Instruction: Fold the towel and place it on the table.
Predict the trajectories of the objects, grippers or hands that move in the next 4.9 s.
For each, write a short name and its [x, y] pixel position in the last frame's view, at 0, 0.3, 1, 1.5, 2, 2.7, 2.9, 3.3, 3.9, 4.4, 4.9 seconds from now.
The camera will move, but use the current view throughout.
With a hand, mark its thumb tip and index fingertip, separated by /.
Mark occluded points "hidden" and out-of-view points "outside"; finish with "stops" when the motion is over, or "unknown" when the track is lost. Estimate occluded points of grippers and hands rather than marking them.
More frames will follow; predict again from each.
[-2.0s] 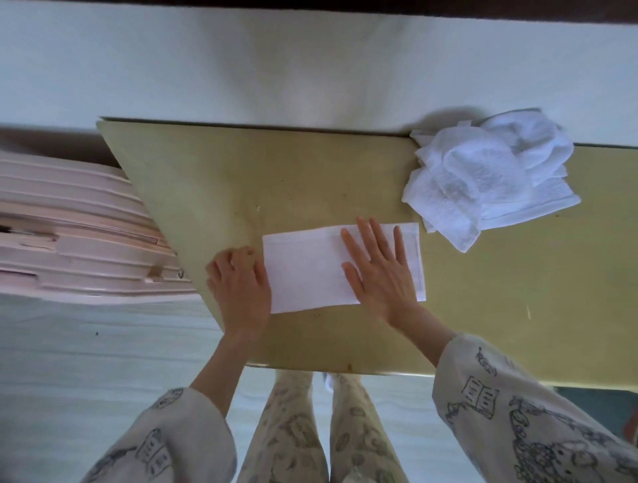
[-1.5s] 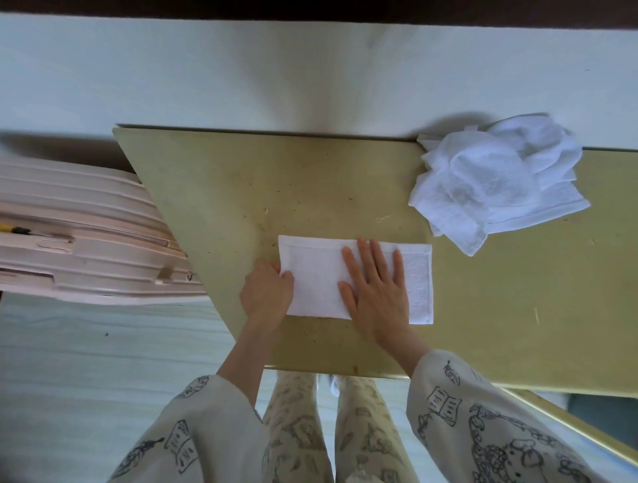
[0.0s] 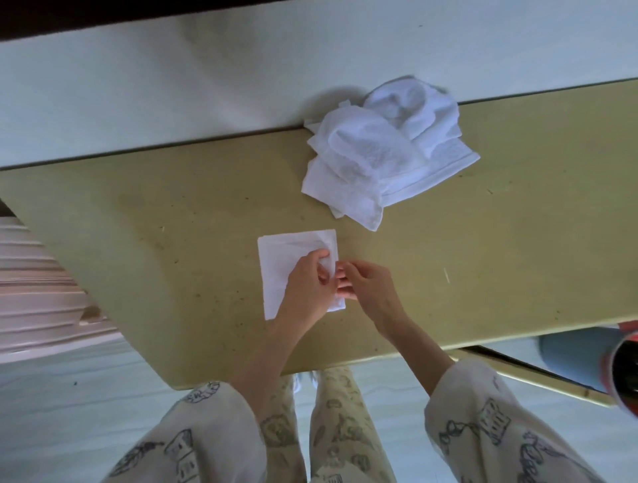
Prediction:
small white towel: [297, 271] [302, 272] [301, 273] [299, 275] [294, 284] [284, 330] [255, 337] [41, 451] hidden hidden hidden
left hand: [335, 270]/[327, 247] [296, 267]/[304, 252] [276, 276]/[282, 255] [298, 309]/[272, 255] [268, 292]/[266, 277] [254, 319]/[249, 298] [223, 337]/[229, 318] [4, 476]/[20, 451] unknown
right hand: [345, 268]/[332, 270] [333, 268]/[332, 263] [328, 268]/[328, 247] [315, 279]/[317, 245] [321, 264]/[328, 250] [290, 302]/[310, 299] [260, 317]/[277, 311] [28, 429]/[24, 432] unknown

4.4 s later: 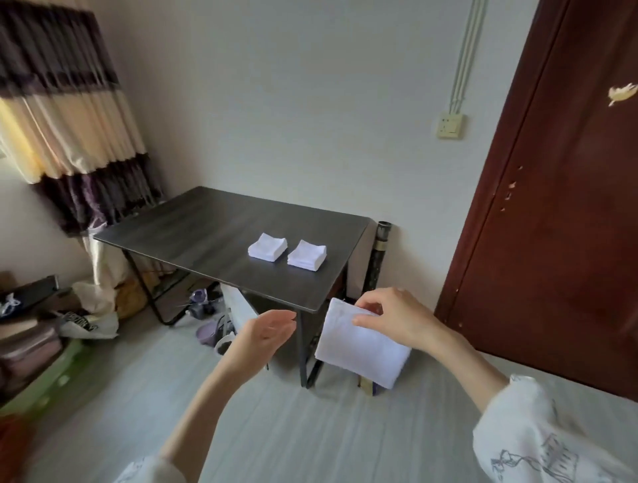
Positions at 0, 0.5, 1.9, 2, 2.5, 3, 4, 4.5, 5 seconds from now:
small white towel: [362, 345] [266, 227] [266, 239] [266, 241] [266, 245] [265, 243] hidden hidden hidden
left hand: [292, 325]/[298, 315] [255, 223]/[254, 223] [261, 231]/[263, 234] [262, 232]/[264, 236] [261, 237]/[262, 241] [260, 229]/[259, 231] [421, 352]/[431, 360] outside unknown
right hand: [350, 316]/[351, 316] [262, 219]/[264, 220] [283, 235]/[284, 239] [284, 235]/[285, 241] [283, 240]/[285, 245] [285, 238]/[288, 241] [435, 436]/[431, 432] outside unknown

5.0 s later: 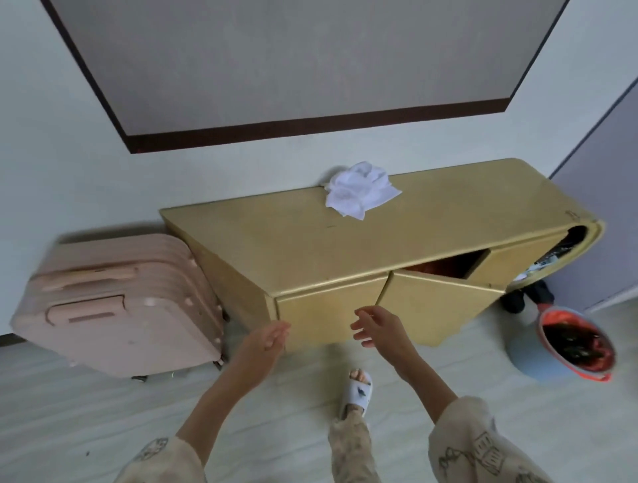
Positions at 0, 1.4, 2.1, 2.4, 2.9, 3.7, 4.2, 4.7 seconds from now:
small white towel: [352, 192] [350, 166] [334, 164] [316, 161] [333, 234] [330, 247] [328, 224] [323, 152]
left hand: [285, 330]/[291, 324] [346, 168]/[340, 167] [296, 153]/[298, 154] [286, 157]/[285, 158] [301, 236]/[301, 236] [292, 241]/[288, 246] [286, 218]/[291, 220] [276, 151]/[285, 146]
right hand: [360, 313]/[353, 315] [351, 165]/[347, 169] [353, 124]/[348, 131] [352, 137]/[355, 142] [366, 218]/[367, 225] [357, 225]/[361, 225] [362, 209]/[359, 212] [364, 143]/[364, 143]

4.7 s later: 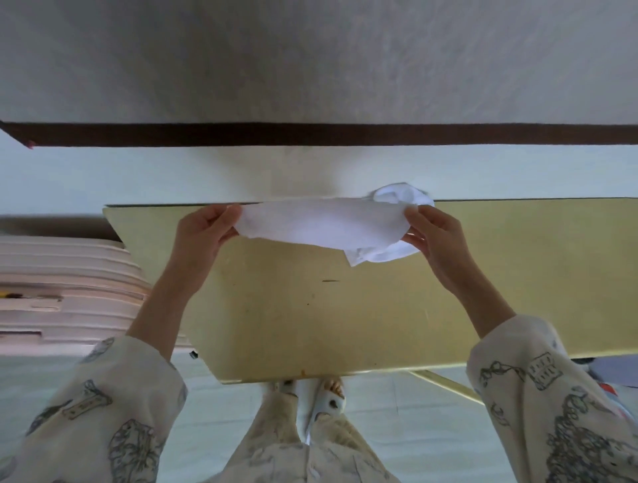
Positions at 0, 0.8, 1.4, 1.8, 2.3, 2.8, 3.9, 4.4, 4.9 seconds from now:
small white towel: [324, 221] [316, 299] [317, 295] [316, 295] [315, 290] [316, 296] [312, 296] [343, 291] [343, 292]
left hand: [238, 209]/[249, 214] [261, 278]/[263, 282] [262, 264]/[261, 268] [263, 262]/[261, 267] [288, 281]/[287, 267] [304, 298]/[300, 273] [269, 288]/[267, 292] [331, 278]/[327, 273] [360, 290]/[359, 284]
right hand: [404, 213]/[402, 225] [371, 282]/[372, 287] [370, 271]/[370, 276] [372, 271]/[370, 276] [335, 280]/[340, 268] [331, 295]/[341, 272] [308, 295]/[313, 272] [370, 304]/[361, 298] [374, 303]/[364, 300]

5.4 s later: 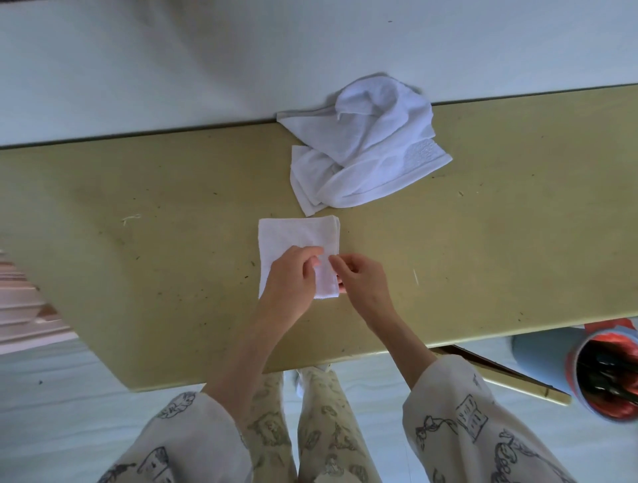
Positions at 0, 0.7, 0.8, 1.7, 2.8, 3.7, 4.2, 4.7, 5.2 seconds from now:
small white towel: [298, 254] [302, 256] [302, 256] [301, 257] [301, 259] [299, 279] [272, 330] outside hidden
left hand: [306, 258]/[320, 247] [301, 291]/[312, 266] [298, 288]/[309, 263] [266, 269]/[279, 245] [287, 266]/[279, 230] [263, 267]/[250, 257] [249, 317]/[260, 308] outside unknown
right hand: [333, 258]/[327, 266] [339, 258]/[340, 245] [321, 261]/[321, 237] [309, 260]/[316, 228] [307, 260]/[315, 228] [304, 269]/[339, 255] [269, 318]/[301, 298] outside unknown

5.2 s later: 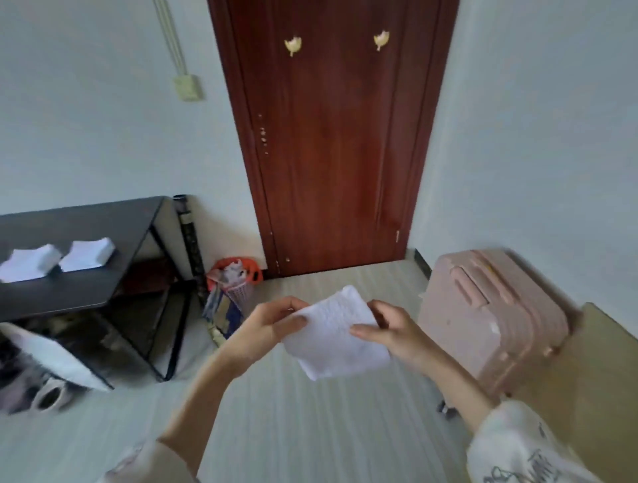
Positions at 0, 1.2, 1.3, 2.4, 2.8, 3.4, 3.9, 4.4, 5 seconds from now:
small white towel: [336, 336] outside [1, 209] [77, 251] [80, 255] [78, 254] [78, 254] hidden hidden
left hand: [312, 321]/[315, 321] outside outside [62, 239]/[65, 242] [67, 245]/[67, 246] [61, 232]/[66, 232] [141, 252]/[150, 254] [276, 335]/[285, 342] [610, 469]/[613, 481]
right hand: [346, 331]/[361, 328] [2, 200]/[12, 200] [11, 196]/[22, 198] [86, 238]/[93, 240] [97, 237]/[102, 237] [102, 242]/[107, 245] [162, 264]/[162, 266] [288, 386]/[292, 385] outside

